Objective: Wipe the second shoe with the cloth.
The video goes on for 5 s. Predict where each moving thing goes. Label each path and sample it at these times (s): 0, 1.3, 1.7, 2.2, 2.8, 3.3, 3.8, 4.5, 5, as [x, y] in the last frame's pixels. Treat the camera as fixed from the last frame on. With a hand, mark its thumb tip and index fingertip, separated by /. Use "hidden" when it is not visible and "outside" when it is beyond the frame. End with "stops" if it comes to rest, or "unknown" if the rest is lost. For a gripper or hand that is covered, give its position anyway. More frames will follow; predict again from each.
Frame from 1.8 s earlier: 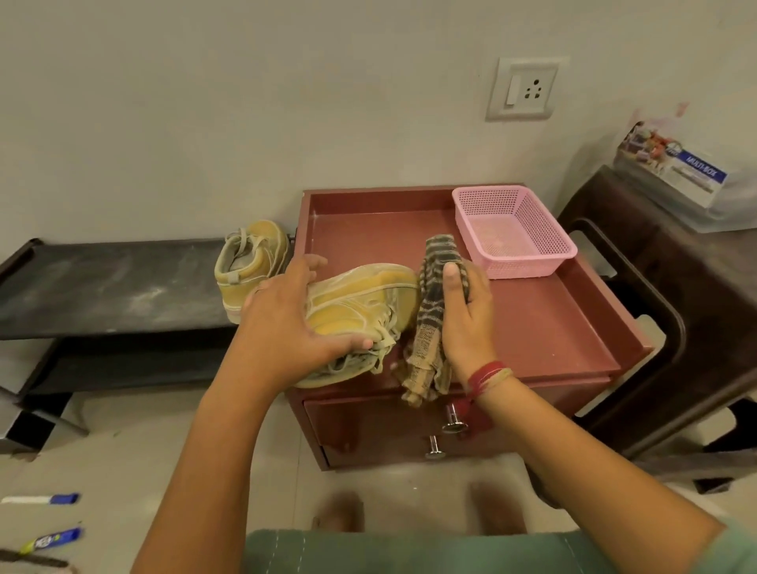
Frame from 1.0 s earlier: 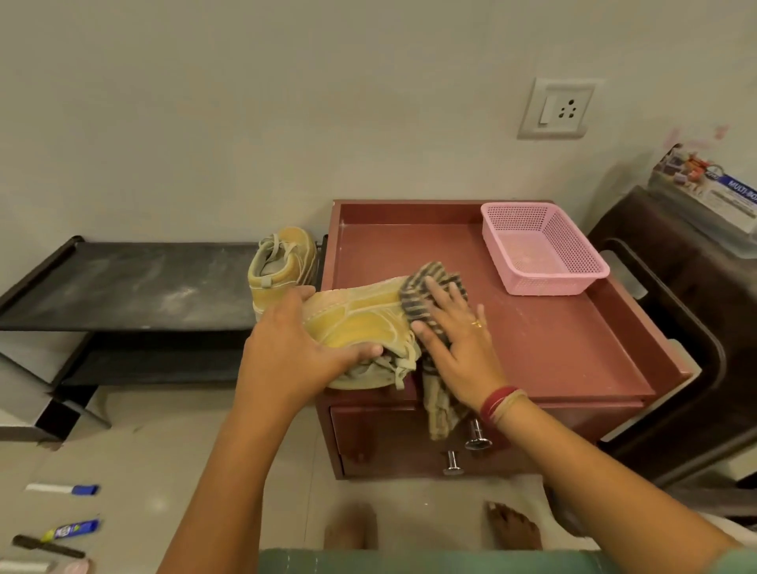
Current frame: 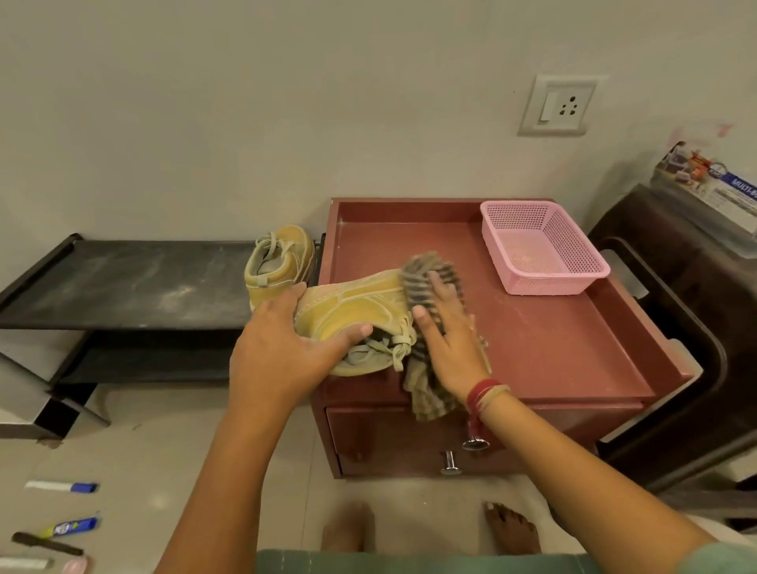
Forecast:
yellow sneaker: [367, 317] [368, 319] [376, 313] [372, 310] [376, 301] [371, 304] [374, 286] [411, 286] [378, 297]
striped cloth: [432, 325] [410, 309] [428, 304] [414, 328] [440, 334] [463, 332] [488, 292] [459, 305] [427, 307]
left hand: [370, 324]/[305, 277] [385, 339]/[304, 258] [386, 329]/[307, 260] [377, 320]/[310, 279] [358, 296]/[308, 273] [365, 307]/[297, 288] [413, 326]/[347, 224] [449, 320]/[385, 204] [420, 331]/[357, 242]
right hand: [414, 303]/[421, 271] [396, 319]/[386, 287] [414, 300]/[417, 253] [411, 333]/[409, 290] [440, 306]/[450, 277] [454, 297]/[464, 261] [505, 236]/[484, 225] [447, 248]/[426, 217] [408, 265]/[383, 233]

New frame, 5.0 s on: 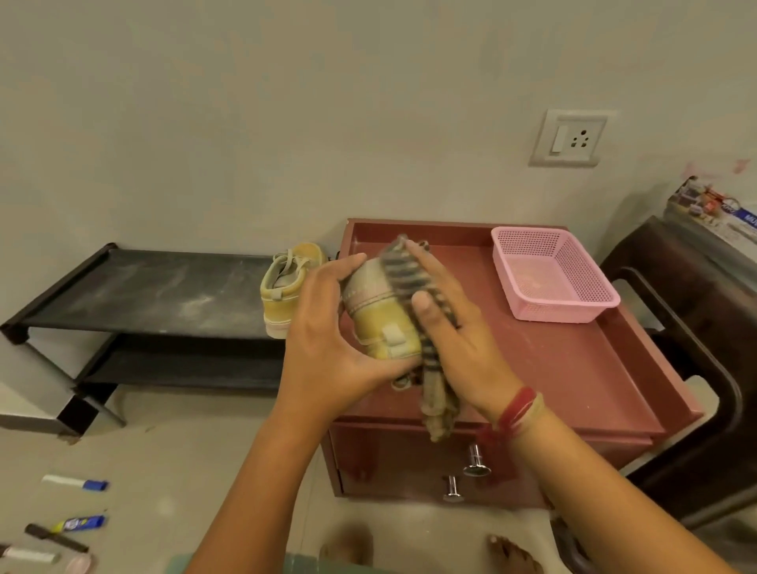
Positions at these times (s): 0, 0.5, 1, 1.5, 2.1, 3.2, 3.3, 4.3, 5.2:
yellow sneaker: [381, 314] [371, 324] [370, 325] [350, 339] [354, 336] [368, 339] [369, 335] [380, 343] [391, 341]
striped cloth: [426, 325] [413, 337] [435, 330] [381, 330] [373, 330] [428, 349] [441, 345] [430, 344] [454, 355]
left hand: [419, 349]/[364, 261] [416, 359]/[357, 267] [407, 373]/[345, 270] [346, 389]/[316, 298] [348, 386]/[328, 306] [356, 383]/[334, 293] [380, 380]/[331, 292] [397, 394]/[348, 306] [406, 398]/[368, 294]
right hand: [408, 285]/[388, 255] [395, 306]/[381, 268] [438, 269]/[417, 272] [351, 320]/[349, 289] [347, 337]/[340, 299] [411, 300]/[411, 281] [434, 287]/[435, 273] [400, 313]/[402, 284] [431, 315]/[427, 288]

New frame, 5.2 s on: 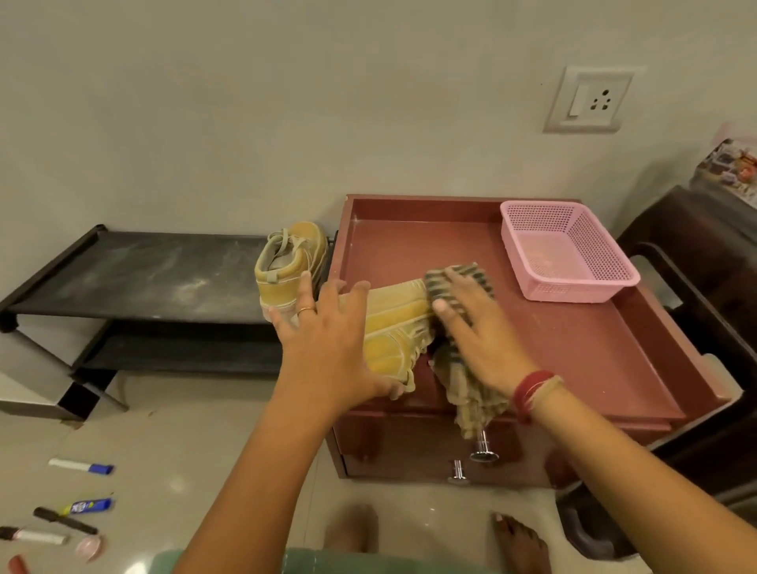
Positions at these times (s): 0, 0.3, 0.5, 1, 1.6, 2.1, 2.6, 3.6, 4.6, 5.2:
yellow sneaker: [393, 327] [393, 330] [395, 328] [393, 328] [389, 329] [391, 329] [386, 329] [363, 331] [374, 322] [367, 326]
striped cloth: [461, 341] [446, 338] [460, 344] [461, 344] [460, 349] [464, 353] [459, 345] [390, 318] [472, 338] [450, 329]
left hand: [410, 388]/[367, 277] [405, 386]/[367, 281] [412, 384]/[368, 283] [412, 383]/[366, 287] [407, 381]/[363, 281] [408, 387]/[366, 284] [391, 388]/[349, 278] [349, 390]/[318, 282] [355, 367]/[327, 276] [347, 371]/[320, 284]
right hand: [436, 299]/[432, 269] [420, 312]/[416, 274] [437, 297]/[444, 265] [440, 301]/[436, 273] [438, 307]/[436, 275] [454, 298]/[454, 275] [443, 301]/[444, 272] [348, 334]/[336, 295] [461, 278]/[460, 278] [409, 315]/[416, 274]

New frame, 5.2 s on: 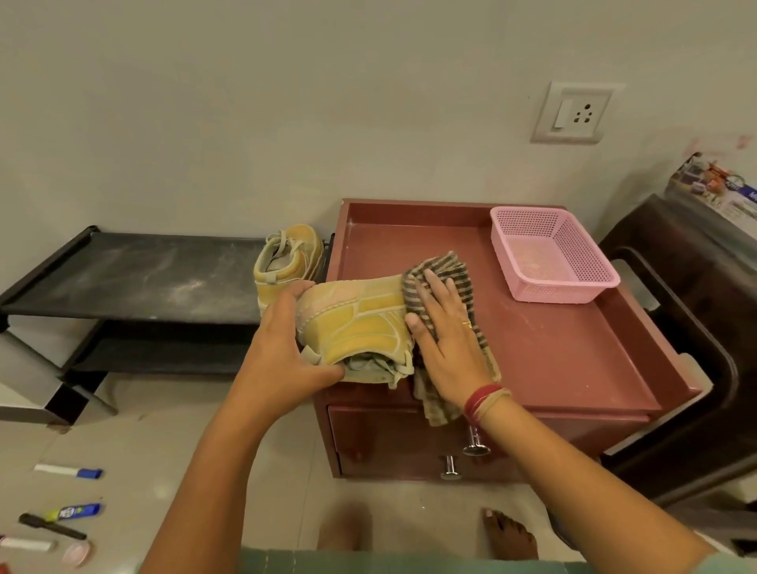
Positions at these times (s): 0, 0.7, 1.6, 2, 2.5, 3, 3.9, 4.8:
yellow sneaker: [367, 323] [372, 325] [376, 321] [375, 312] [374, 294] [461, 279] [446, 292] [443, 284]
striped cloth: [445, 325] [455, 341] [476, 356] [441, 326] [448, 337] [591, 252] [514, 317] [514, 320]
left hand: [348, 366]/[322, 282] [343, 370]/[319, 288] [343, 367]/[313, 282] [344, 330]/[338, 247] [339, 252]/[347, 271] [491, 312]/[427, 203] [472, 327]/[439, 218] [465, 324]/[426, 221]
right hand: [406, 313]/[412, 274] [423, 307]/[435, 272] [475, 302]/[471, 291] [419, 311]/[418, 268] [422, 348]/[421, 298] [589, 231]/[571, 199] [512, 276]/[473, 260] [525, 264]/[487, 245]

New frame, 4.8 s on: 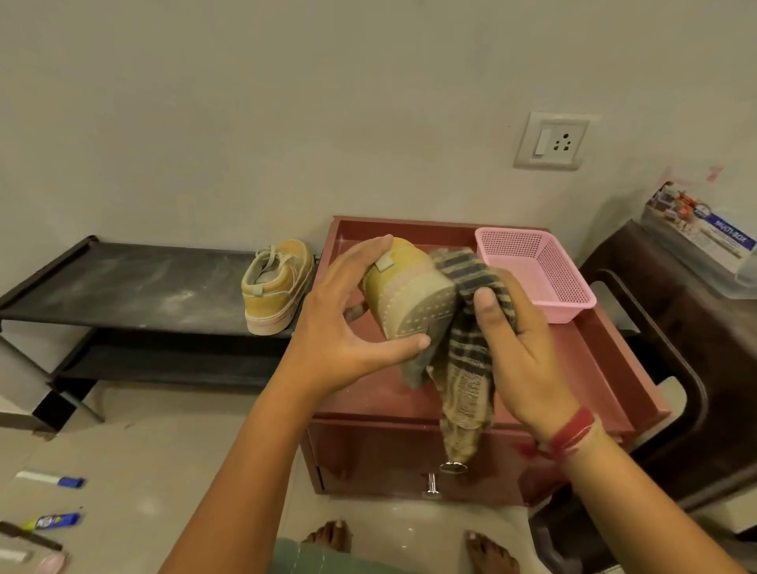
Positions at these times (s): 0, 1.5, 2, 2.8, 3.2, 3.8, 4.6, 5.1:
yellow sneaker: [408, 302] [356, 324] [355, 327] [359, 334] [353, 338] [351, 339] [368, 337] [368, 337]
striped cloth: [468, 337] [413, 339] [395, 373] [436, 345] [427, 340] [422, 351] [464, 343] [429, 342]
left hand: [427, 340]/[395, 242] [367, 352]/[332, 269] [359, 350]/[323, 276] [356, 351]/[319, 279] [352, 347]/[312, 282] [349, 353]/[307, 283] [348, 365]/[316, 287] [366, 359]/[340, 296]
right hand: [476, 285]/[447, 266] [390, 355]/[381, 315] [392, 348]/[381, 310] [401, 317]/[398, 302] [395, 351]/[385, 316] [407, 354]/[391, 315] [444, 300]/[440, 286] [394, 339]/[392, 309]

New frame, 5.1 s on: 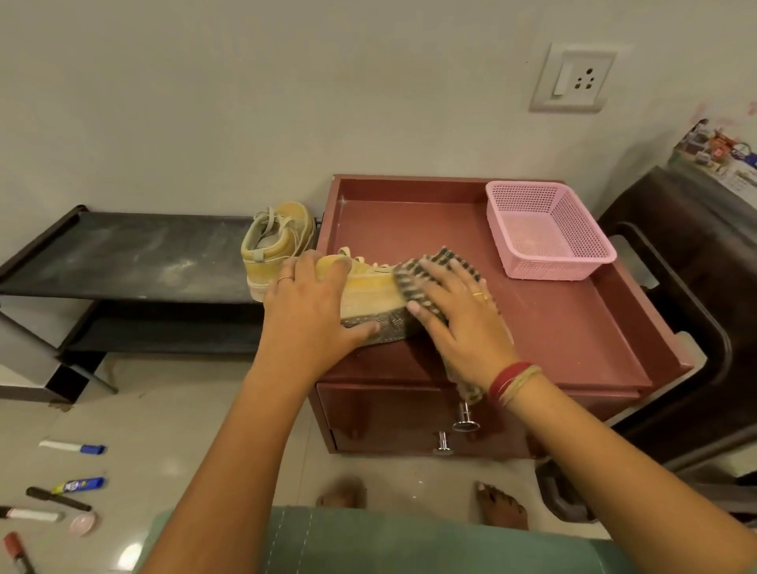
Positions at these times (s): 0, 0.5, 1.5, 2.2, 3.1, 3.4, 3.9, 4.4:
striped cloth: [444, 302] [414, 311] [462, 320] [464, 325] [338, 304] [352, 307] [482, 311] [434, 301]
left hand: [378, 321]/[346, 256] [371, 324]/[347, 260] [374, 325]/[348, 260] [374, 326]/[348, 260] [329, 317]/[310, 252] [333, 341]/[316, 254] [334, 343]/[313, 253] [352, 329]/[317, 247]
right hand: [407, 299]/[403, 268] [390, 318]/[380, 279] [440, 292]/[432, 261] [443, 300]/[436, 270] [287, 326]/[279, 285] [327, 341]/[307, 302] [484, 244]/[476, 246] [412, 294]/[414, 266]

